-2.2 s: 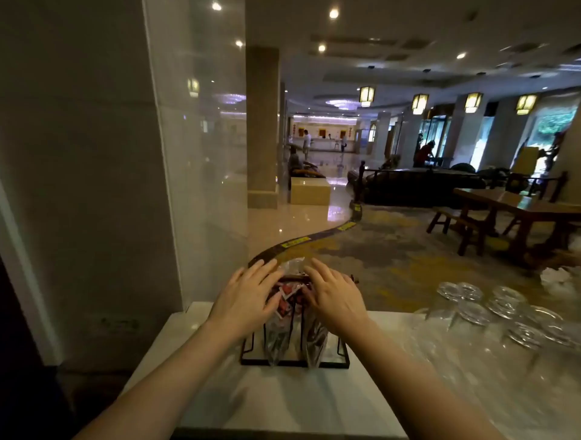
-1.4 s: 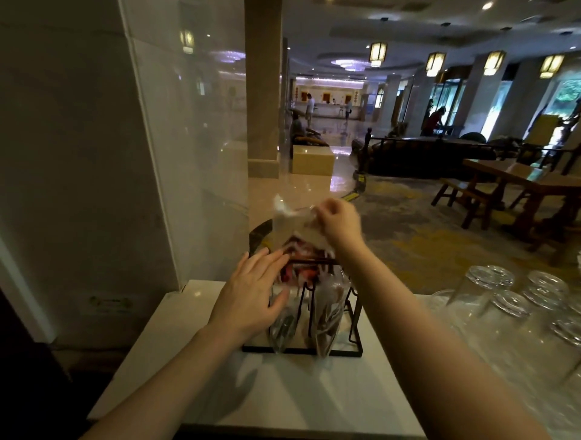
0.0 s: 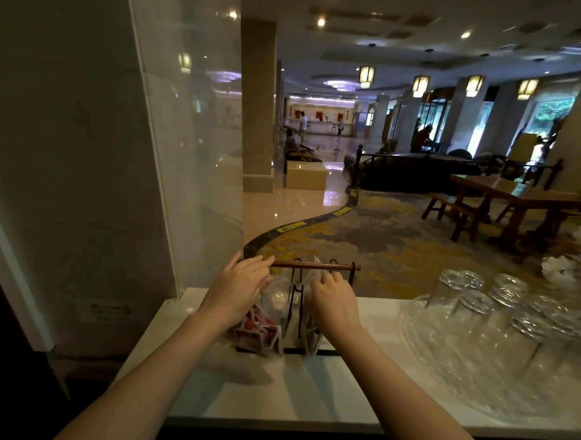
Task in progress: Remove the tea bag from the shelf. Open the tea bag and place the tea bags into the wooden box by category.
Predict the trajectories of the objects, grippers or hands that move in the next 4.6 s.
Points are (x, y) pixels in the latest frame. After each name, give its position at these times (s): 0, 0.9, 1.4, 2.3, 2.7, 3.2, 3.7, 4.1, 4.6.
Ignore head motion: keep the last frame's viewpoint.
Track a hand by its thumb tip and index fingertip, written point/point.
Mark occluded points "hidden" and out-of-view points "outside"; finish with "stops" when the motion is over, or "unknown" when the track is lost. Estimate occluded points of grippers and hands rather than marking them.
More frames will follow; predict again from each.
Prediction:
clear zip bag for red tea packets: (258, 327) hidden hidden (195, 326) (190, 327) (180, 414) outside outside outside
clear zip bag for brown and white tea packets: (312, 322) (276, 334) (261, 357) (248, 350) (247, 348) (246, 366) outside outside outside
clear zip bag for gray-green tea packets: (279, 299) hidden hidden (272, 300) (276, 322) (306, 387) outside outside outside
left hand: (275, 274)/(274, 273) (253, 266)/(262, 277) (241, 283)/(280, 293) (250, 291)/(268, 254) (241, 295)/(267, 256) (249, 291)/(254, 270) outside outside outside
right hand: (316, 294)/(314, 281) (279, 281)/(283, 279) (268, 291)/(273, 297) (270, 315)/(269, 302) (289, 304)/(275, 305) (325, 330)/(322, 333) outside outside outside

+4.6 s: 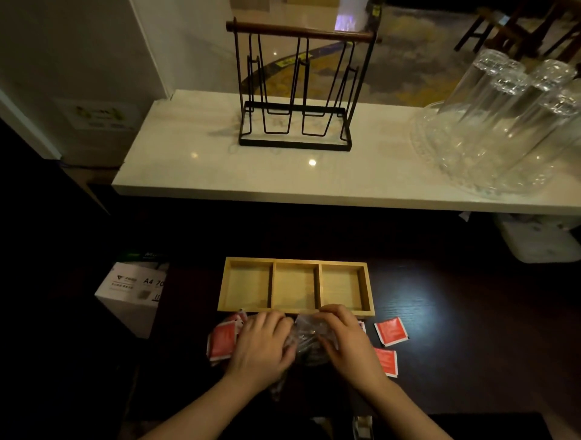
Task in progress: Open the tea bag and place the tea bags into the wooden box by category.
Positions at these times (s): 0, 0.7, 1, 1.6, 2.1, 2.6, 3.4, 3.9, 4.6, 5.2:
clear zip bag for gray-green tea packets: (311, 340) (343, 349) (332, 343) (315, 307) (312, 306) (312, 312) (310, 293) (299, 284) (202, 265) (214, 272)
left hand: (296, 344)/(289, 327) (306, 355)/(312, 324) (322, 305)/(320, 314) (307, 282)/(308, 293) (308, 278)/(307, 288) (305, 275)/(306, 292) (301, 256)/(300, 266) (266, 251)/(272, 261) (172, 238)/(176, 248) (193, 235)/(189, 245)
right hand: (317, 338)/(310, 315) (341, 326)/(338, 331) (327, 313)/(323, 312) (313, 289)/(310, 294) (315, 279)/(314, 287) (301, 286)/(305, 290) (327, 267)/(331, 251) (288, 239)/(293, 239) (268, 249)/(263, 243) (271, 272)/(268, 273)

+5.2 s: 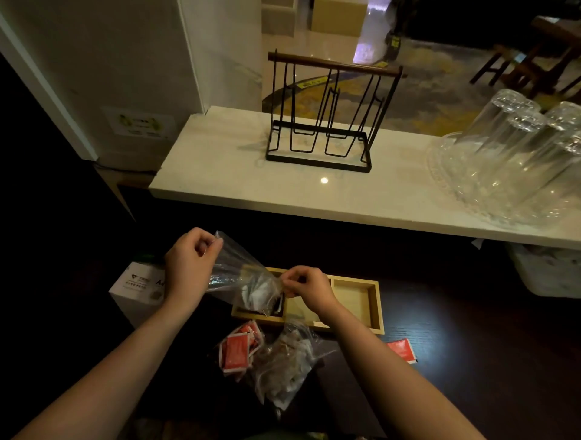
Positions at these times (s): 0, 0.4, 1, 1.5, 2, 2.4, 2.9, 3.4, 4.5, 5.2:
clear zip bag for red tea packets: (240, 349) (240, 349) (240, 349) (244, 340) (277, 343) (300, 298) (313, 308) (326, 314) (329, 298) (331, 290)
clear zip bag for gray-green tea packets: (241, 275) (255, 264) (335, 271) (421, 300) (436, 286) stops
left hand: (220, 239)/(215, 248) (241, 226)/(238, 232) (253, 269)/(253, 273) (292, 345)/(287, 341) (279, 307)/(275, 307) (302, 284)/(291, 289) (296, 282)/(293, 298) (308, 287)/(302, 298) (311, 275)/(309, 289) (298, 271)/(294, 279)
right hand: (287, 282)/(283, 282) (295, 275)/(290, 274) (372, 280)/(370, 277) (430, 317)/(433, 314) (287, 344)/(289, 343) (283, 311)/(295, 304) (297, 294)/(299, 281) (308, 292)/(304, 287) (313, 274)/(316, 282) (357, 267)/(358, 260)

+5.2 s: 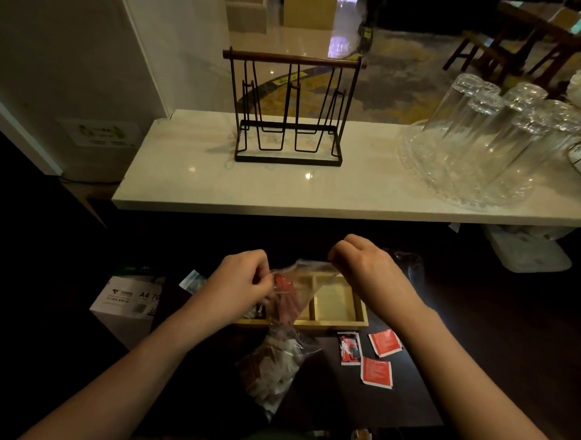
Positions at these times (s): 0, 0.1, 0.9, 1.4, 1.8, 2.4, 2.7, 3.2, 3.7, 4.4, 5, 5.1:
clear zip bag for red tea packets: (290, 292) (290, 292) (278, 281) (305, 277) (324, 281) (345, 280) (342, 273) (375, 279) (414, 285) (399, 282) stops
left hand: (270, 272)/(265, 281) (275, 264)/(271, 274) (247, 267)/(258, 279) (280, 250)/(265, 276) (302, 252)/(286, 275) (336, 248)/(321, 269) (325, 240)/(312, 263) (309, 306)/(309, 309) (279, 375)/(287, 358) (275, 367)/(276, 360) (275, 363)/(272, 362) (281, 361)/(278, 361)
right hand: (330, 263)/(331, 256) (300, 280)/(302, 251) (333, 239)/(337, 246) (350, 278)/(348, 270) (355, 282)/(354, 280) (363, 283)/(360, 281) (367, 279)/(364, 276) (418, 285)/(417, 280) (450, 299)/(453, 297) (271, 357)/(278, 342) (290, 337)/(287, 340) (293, 339)/(288, 342)

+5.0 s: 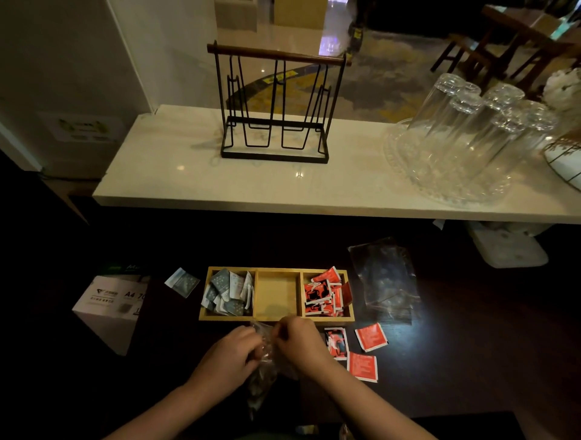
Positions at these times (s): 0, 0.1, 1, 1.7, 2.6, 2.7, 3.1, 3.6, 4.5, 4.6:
clear zip bag for brown and white tea packets: (266, 363) (269, 363) (270, 353) (275, 333) (218, 279) (218, 274) (228, 269) (242, 263) (251, 252) (254, 249)
left hand: (261, 359)/(258, 358) (267, 357)/(264, 357) (261, 329)/(263, 343) (261, 323)/(260, 329) (174, 246)/(179, 268) (175, 237)/(178, 261) (183, 226)/(177, 254) (219, 212)/(210, 239) (241, 206)/(230, 230) (238, 205)/(225, 230)
right hand: (276, 333)/(274, 336) (279, 335)/(275, 338) (260, 344)/(260, 338) (251, 347)/(251, 307) (279, 248)/(274, 245) (282, 250)/(276, 245) (289, 263)/(280, 255) (289, 268)/(283, 263) (298, 265)/(294, 262) (302, 261)/(298, 259)

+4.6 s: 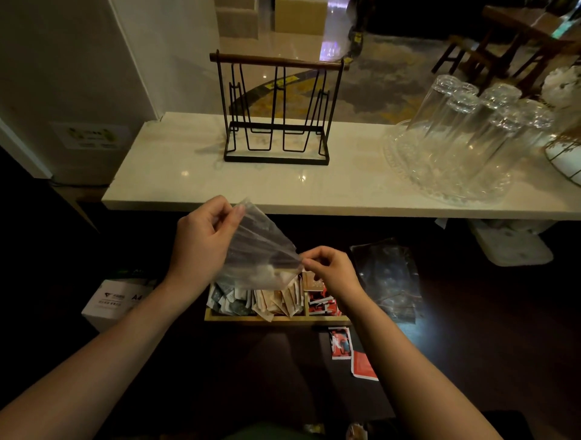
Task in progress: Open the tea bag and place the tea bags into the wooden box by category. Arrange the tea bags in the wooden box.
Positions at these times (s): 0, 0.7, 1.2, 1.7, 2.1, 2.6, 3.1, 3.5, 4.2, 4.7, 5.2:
clear zip bag for brown and white tea packets: (257, 249) (400, 270) (398, 278) stops
single gray-green tea packet: hidden (191, 285) (195, 293) (194, 305) (213, 279) hidden hidden hidden hidden hidden hidden
single brown and white tea packet: (312, 280) (312, 280) (312, 280) (308, 279) (304, 278) (286, 289) hidden hidden hidden hidden hidden
red and black picture tea packet: (340, 343) (340, 343) (340, 343) (340, 343) (340, 343) (340, 343) (340, 343) (340, 343) (340, 343) (340, 335) (356, 367)
left hand: (241, 206)/(228, 230) (173, 292)/(192, 262) (181, 299)/(194, 275) (185, 300)/(187, 301) (206, 278)/(210, 256) (255, 303)/(249, 272) (271, 317)/(275, 278) (264, 336)/(271, 288) (279, 321)/(288, 270) (280, 337)/(291, 304) (281, 329)/(292, 297)
right hand: (304, 261)/(300, 259) (442, 278)/(440, 266) (429, 291)/(440, 287) (310, 285)/(304, 261) (309, 273)/(303, 260) (282, 298)/(287, 274) (295, 296)/(293, 277) (276, 307)/(282, 279) (352, 325)/(355, 324) (333, 336)/(342, 332) (364, 360)/(358, 334)

